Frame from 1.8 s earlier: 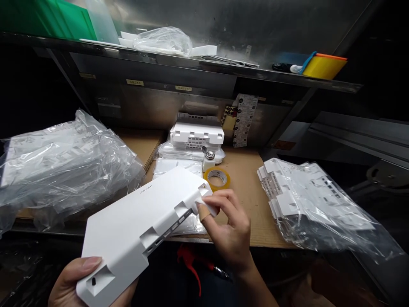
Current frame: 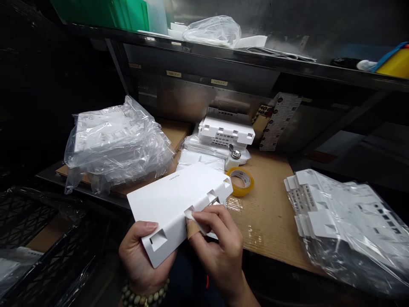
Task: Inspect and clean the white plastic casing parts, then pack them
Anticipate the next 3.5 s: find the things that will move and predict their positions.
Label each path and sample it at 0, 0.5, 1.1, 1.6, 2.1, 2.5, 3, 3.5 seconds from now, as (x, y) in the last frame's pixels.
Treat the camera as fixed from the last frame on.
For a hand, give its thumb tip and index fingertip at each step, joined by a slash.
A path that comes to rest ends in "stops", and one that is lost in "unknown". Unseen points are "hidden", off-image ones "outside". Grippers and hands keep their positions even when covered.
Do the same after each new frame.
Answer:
white plastic casing: (179, 206) (181, 203) (181, 203) (189, 214) (198, 215) (209, 217) (208, 208) (213, 196)
small white wipe: (190, 215) (166, 240) (206, 213) (253, 201) (259, 206) (271, 207) (272, 201) (253, 213)
left hand: (156, 219)/(150, 193) (160, 218)/(163, 195) (154, 217)/(153, 192) (115, 213)/(148, 200) (131, 209)/(161, 203) (192, 215)/(189, 207) (198, 221)/(204, 213) (155, 193)/(174, 171)
right hand: (194, 223)/(190, 219) (176, 244)/(169, 241) (208, 220)/(206, 214) (255, 200)/(247, 200) (261, 206)/(254, 202) (274, 208)/(272, 205) (272, 207)/(274, 199) (251, 218)/(248, 211)

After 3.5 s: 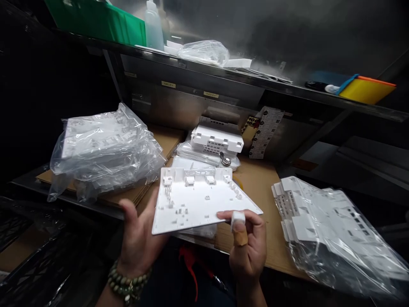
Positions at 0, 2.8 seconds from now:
white plastic casing: (201, 202) (181, 231)
small white wipe: (238, 218) (244, 197)
left hand: (145, 200)/(165, 178) (156, 211)/(155, 200)
right hand: (236, 223)/(234, 216) (244, 199)/(241, 194)

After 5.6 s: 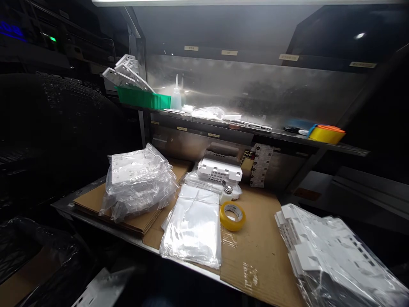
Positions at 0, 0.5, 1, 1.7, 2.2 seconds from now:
white plastic casing: hidden hidden outside (281, 290) (251, 287)
red air blow gun: hidden outside outside (201, 298) (201, 298)
clear plastic bag: (194, 224) (194, 224) (194, 224) (194, 224) (193, 216)

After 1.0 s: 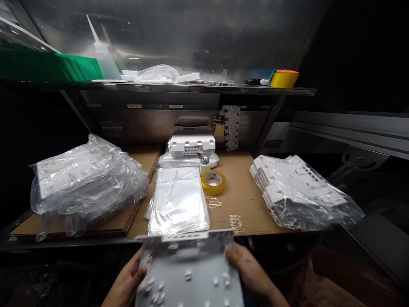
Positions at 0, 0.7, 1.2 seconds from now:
white plastic casing: (189, 273) (259, 224) (236, 233)
red air blow gun: (195, 268) (200, 256) (200, 256)
left hand: (147, 254)/(158, 246) (193, 212)/(181, 205) (192, 211)/(186, 208)
right hand: (227, 248)/(212, 248) (298, 231)/(283, 223) (266, 239)/(256, 230)

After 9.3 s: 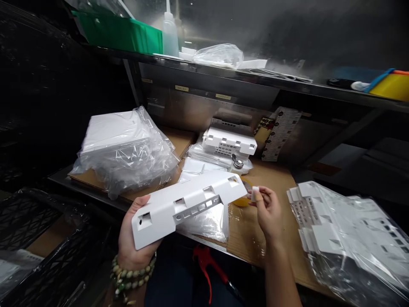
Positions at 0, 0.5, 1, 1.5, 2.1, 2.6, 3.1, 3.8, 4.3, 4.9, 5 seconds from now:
white plastic casing: (189, 203) (195, 200) (207, 219) (204, 221) (199, 219) (212, 218) (199, 203) (197, 196) (197, 198) (200, 204) (198, 205)
small white wipe: (255, 192) (254, 221) (277, 217) (273, 219) (286, 223) (291, 229) (256, 179) (241, 160) (207, 203) (195, 220) (211, 203)
left hand: (153, 200)/(165, 189) (162, 191)/(175, 179) (133, 200)/(181, 181) (137, 199)/(180, 183) (190, 224)/(186, 214) (202, 227)/(203, 219) (192, 217)/(193, 207) (190, 213)/(193, 201) (190, 219)/(199, 209) (191, 225)/(201, 214) (189, 224)/(198, 216)
right hand: (257, 191)/(257, 189) (254, 223)/(255, 216) (281, 219)/(268, 211) (276, 220)/(261, 214) (288, 225)/(283, 218) (291, 232)/(290, 222) (257, 182)/(254, 174) (242, 159)/(241, 160) (209, 211)/(205, 207) (201, 223)/(197, 217) (215, 208)/(212, 204)

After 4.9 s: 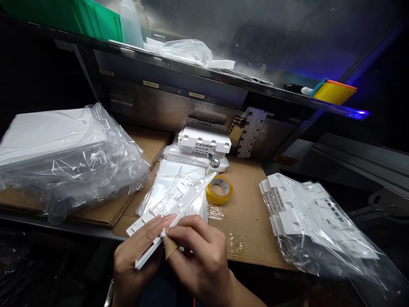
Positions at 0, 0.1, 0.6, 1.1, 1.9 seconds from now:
white plastic casing: (174, 211) (171, 213) (171, 217) (176, 213) (183, 209)
small white wipe: (164, 233) (183, 210) (186, 210) (254, 187) (200, 238)
left hand: (164, 237)/(174, 224) (162, 236)/(170, 226) (163, 237)/(170, 228) (161, 228)/(161, 219) (150, 200)/(169, 193)
right hand: (173, 235)/(166, 230) (188, 214)/(184, 211) (191, 213)/(186, 210) (255, 186)/(255, 185) (202, 247)/(197, 238)

